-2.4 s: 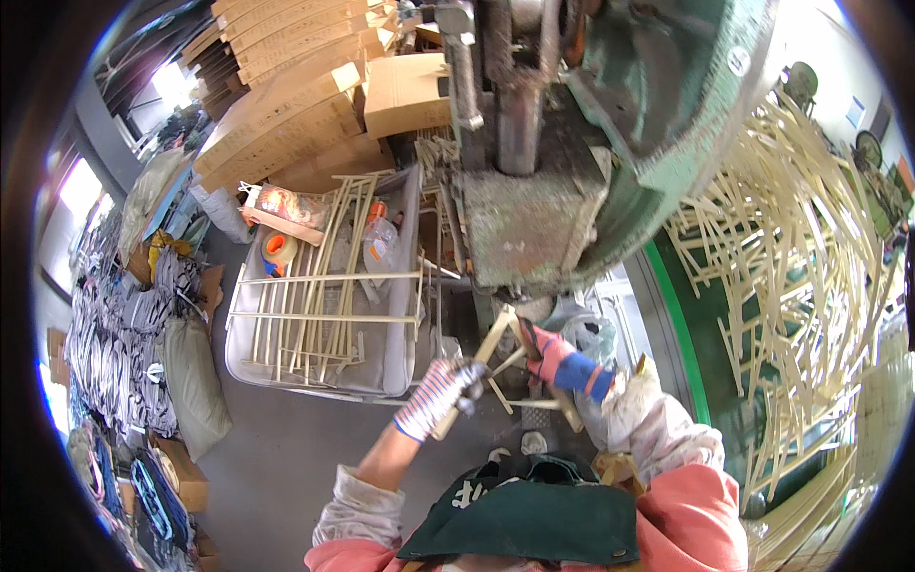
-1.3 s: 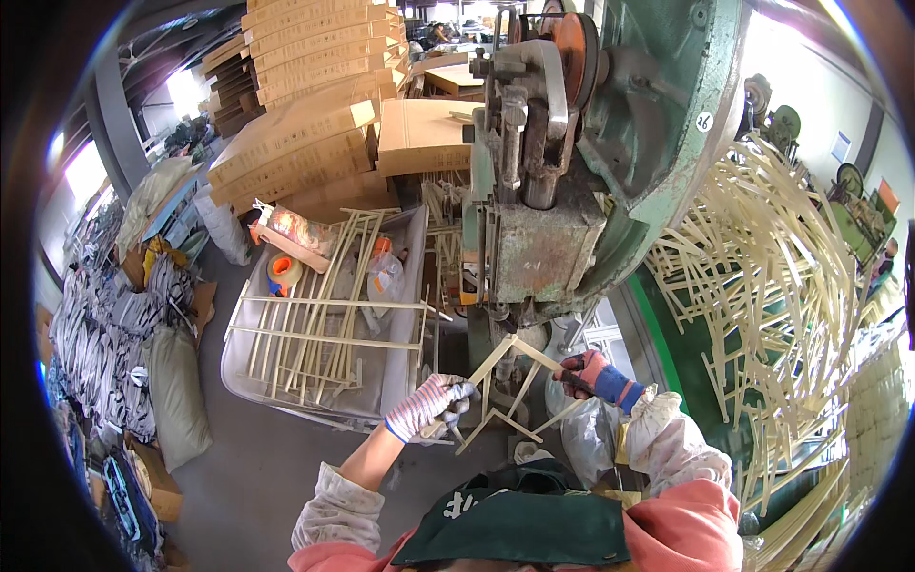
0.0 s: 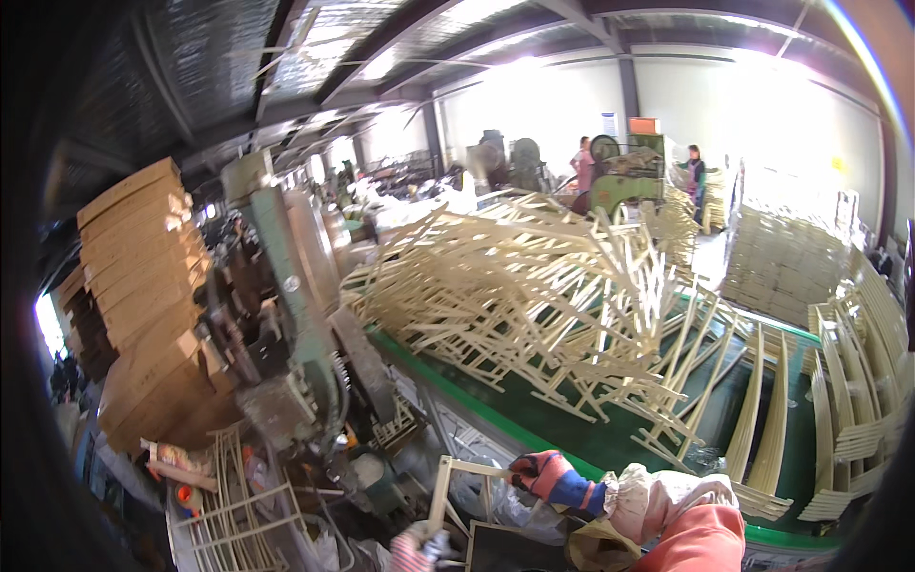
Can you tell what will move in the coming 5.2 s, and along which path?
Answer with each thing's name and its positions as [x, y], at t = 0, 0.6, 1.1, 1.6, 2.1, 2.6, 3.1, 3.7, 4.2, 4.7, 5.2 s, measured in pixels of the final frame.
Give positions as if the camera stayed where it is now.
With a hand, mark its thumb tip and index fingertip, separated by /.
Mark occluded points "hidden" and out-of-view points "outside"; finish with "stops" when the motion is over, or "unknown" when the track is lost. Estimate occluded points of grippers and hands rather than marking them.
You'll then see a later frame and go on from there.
cream metal folding frame: [455, 479] [613, 430] [579, 476] [613, 273] [510, 201] hidden hidden hidden hidden hidden hidden
cream metal rack frame with two rails: hidden hidden hidden hidden hidden hidden [765, 421] [826, 323] [809, 465] [655, 391] [470, 501]
cream metal rack frame with two rails: hidden hidden hidden hidden hidden hidden [765, 421] [826, 323] [817, 454] [663, 391] [479, 491]
left hand: [437, 531]/[438, 527] [590, 453]/[586, 437] [674, 469]/[658, 466] [724, 450]/[736, 430] [623, 431]/[629, 414] [637, 449]/[642, 439] [685, 491]/[686, 486] [710, 505]/[729, 462] [772, 455]/[780, 431] [614, 470]/[602, 446] [430, 484]/[429, 474]
right hand: [516, 475]/[515, 472] [668, 404]/[664, 422] [689, 476]/[682, 456] [676, 358]/[676, 341] [559, 200]/[560, 199] [562, 306]/[562, 276] [730, 514]/[743, 502] [893, 354]/[904, 340] unknown

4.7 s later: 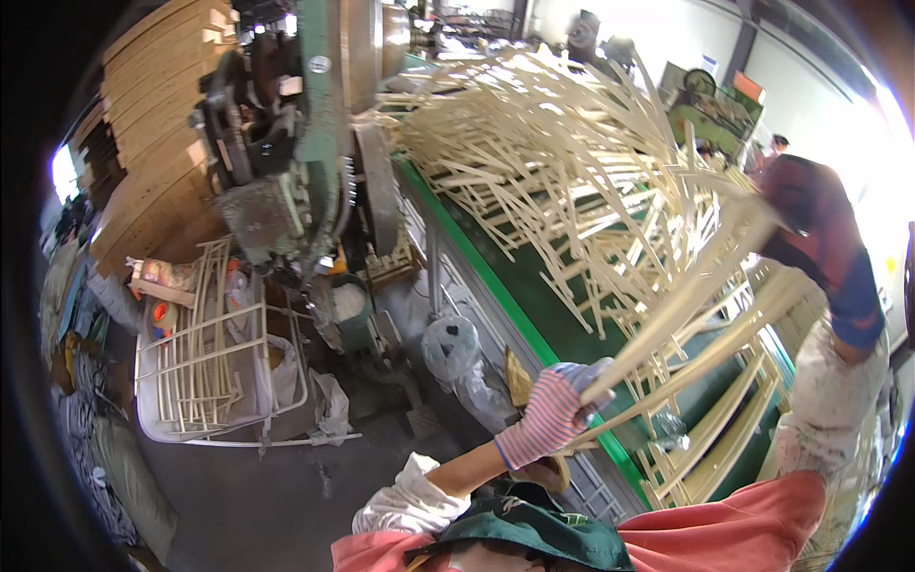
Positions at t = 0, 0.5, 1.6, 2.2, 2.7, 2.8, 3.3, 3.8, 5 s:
cream metal rack frame with two rails: [672, 336] [441, 369] [316, 359] [289, 369] [304, 409] [305, 414] [312, 368] [330, 361] [330, 373]
cream metal rack frame with two rails: [679, 340] [455, 360] [322, 364] [486, 436] [513, 357] [512, 344] [391, 332] [382, 343] [359, 356]
left hand: [605, 400]/[605, 369] [408, 339]/[410, 326] [232, 392]/[247, 389] [246, 386]/[258, 380] [294, 389]/[289, 382] [294, 394]/[286, 390] [304, 332]/[290, 336] [321, 318]/[310, 327] [319, 337]/[316, 330]
right hand: [778, 257]/[785, 203] [426, 350]/[421, 343] [459, 393]/[467, 392] [675, 312]/[666, 312] [690, 196]/[681, 197] [671, 173]/[662, 172] [385, 260]/[380, 269] [349, 322]/[341, 320] [369, 313]/[370, 316]

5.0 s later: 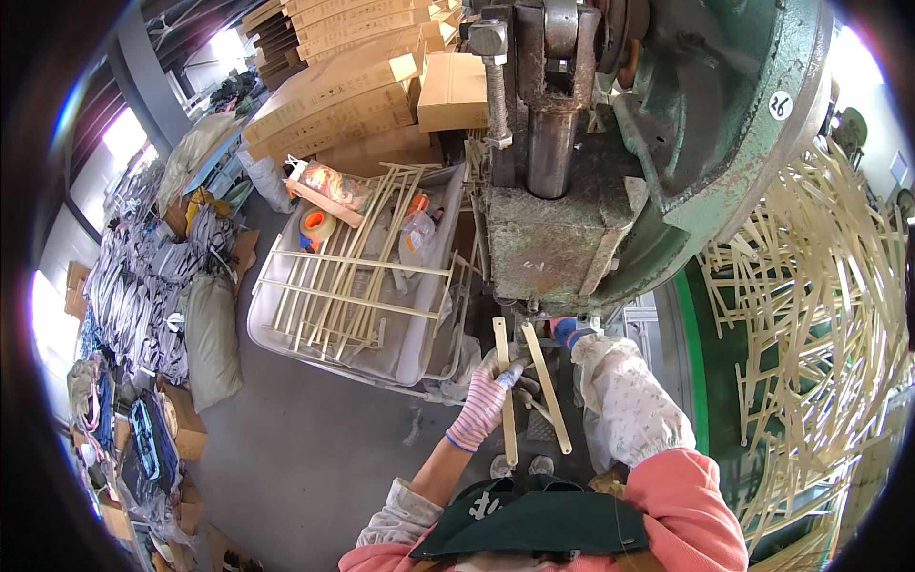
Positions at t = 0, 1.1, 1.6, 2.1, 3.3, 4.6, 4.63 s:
cream metal rack frame with two rails: [506, 392] [482, 394] [490, 386] [480, 374] [486, 354] [455, 520] [453, 514]
cream metal rack frame with two rails: [546, 389] [559, 377] [563, 370] [569, 366] [561, 359] [490, 512] [484, 505]
left hand: [520, 366]/[516, 348] [499, 371]/[501, 340] [508, 364]/[514, 334] [512, 357]/[521, 333] [478, 360]/[476, 372] [356, 490]/[364, 476] [397, 496]/[412, 485]
right hand: [557, 318]/[557, 320] [563, 311]/[557, 310] [556, 312]/[544, 311] [544, 352]/[548, 324] [564, 362]/[568, 380] [547, 511]/[533, 499] [539, 508]/[526, 497]

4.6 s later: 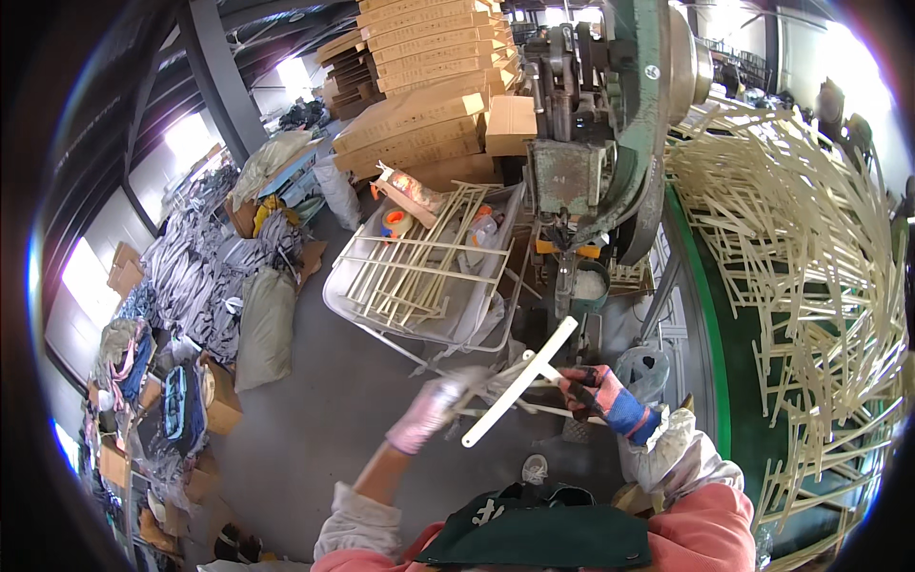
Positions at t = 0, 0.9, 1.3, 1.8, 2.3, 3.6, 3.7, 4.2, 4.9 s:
cream metal rack frame with two rails: [493, 389] [551, 313] [552, 325] [548, 332] [545, 328] [536, 318] [535, 316] [534, 312] [538, 320]
cream metal rack frame with two rails: [520, 382] [586, 305] [588, 320] [580, 331] [589, 345] [599, 334] [598, 331] [594, 341] [595, 341]
left hand: [446, 384]/[460, 384] [567, 300]/[572, 301] [564, 313]/[565, 316] [563, 317]/[558, 308] [557, 295]/[558, 289] [556, 280]/[562, 274] [556, 279]/[562, 272] [560, 279]/[567, 276] [562, 288]/[563, 276]
right hand: [566, 385]/[556, 382] [584, 291]/[583, 288] [597, 304]/[596, 304] [587, 309]/[589, 312] [577, 289]/[571, 291] [573, 289]/[573, 292] [572, 287]/[571, 289] [574, 293]/[576, 293] [574, 302]/[570, 286]

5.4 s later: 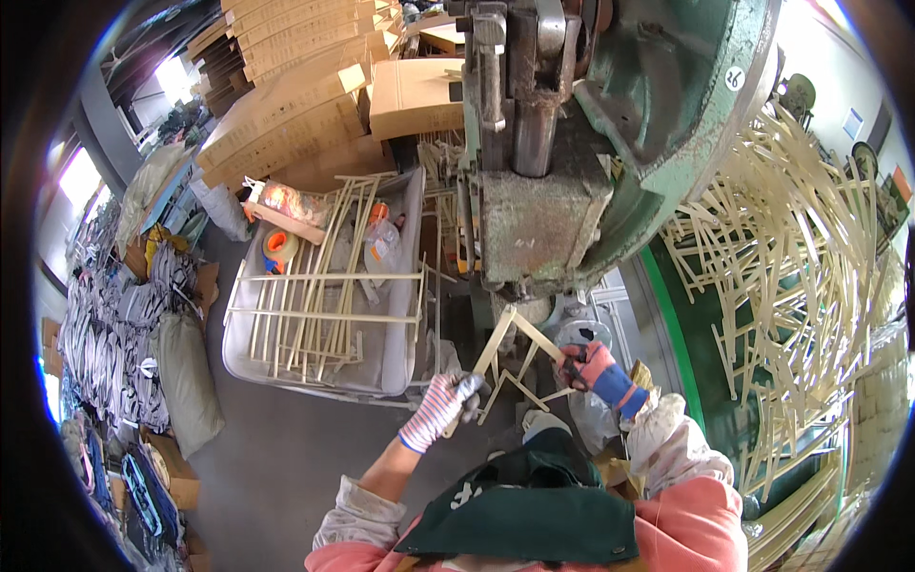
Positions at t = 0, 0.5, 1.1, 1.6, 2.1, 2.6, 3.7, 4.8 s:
cream metal rack frame with two rails: [479, 369] [478, 366] [536, 429] [724, 515] [756, 513] [830, 486] [779, 479] hidden
cream metal rack frame with two rails: [546, 350] [547, 345] [569, 424] [724, 515] [756, 513] [830, 486] [779, 479] hidden
left hand: [479, 379]/[485, 393] [474, 373]/[479, 388] [466, 441]/[460, 440] [694, 501]/[718, 459] [757, 563]/[757, 559] outside [640, 562]/[637, 559] [477, 553]/[476, 554]
right hand: [559, 362]/[554, 364] [563, 356]/[557, 355] [640, 427]/[638, 410] [798, 509]/[775, 514] outside [785, 544]/[797, 540] [825, 413]/[828, 415] [490, 498]/[491, 496]

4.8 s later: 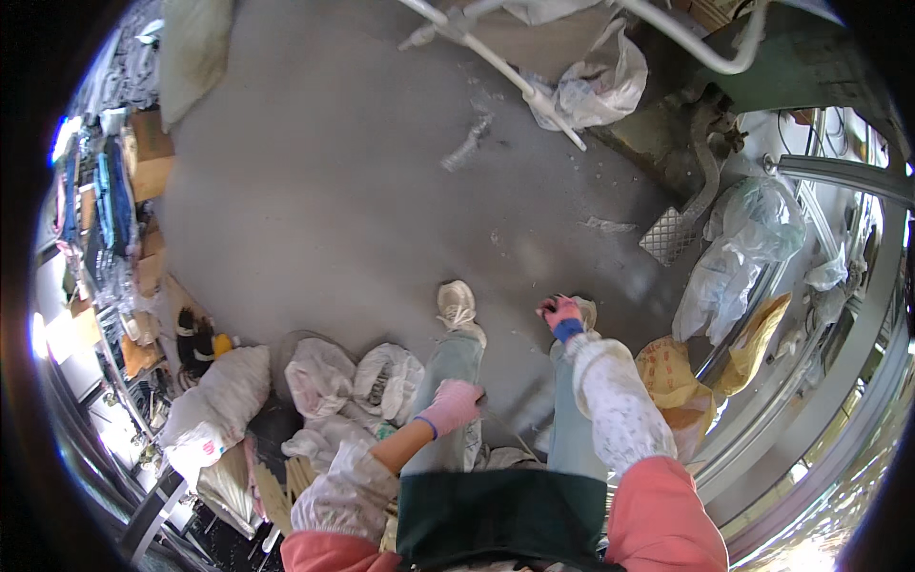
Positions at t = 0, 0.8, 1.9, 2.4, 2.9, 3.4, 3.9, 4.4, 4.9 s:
left hand: [478, 404]/[475, 400] [522, 352]/[520, 354] [566, 190]/[575, 192] [565, 182]/[576, 189] [556, 177]/[568, 178] [553, 183]/[562, 188] [573, 182]/[581, 192] [573, 203]/[578, 214] [599, 232]/[604, 241]
right hand: [541, 310]/[543, 306] [525, 294]/[521, 285] [615, 186]/[620, 179] [597, 168]/[598, 159] [576, 171]/[575, 166] [589, 186]/[599, 175] [598, 230]/[599, 218] [633, 224]/[642, 221] [603, 262]/[606, 255]

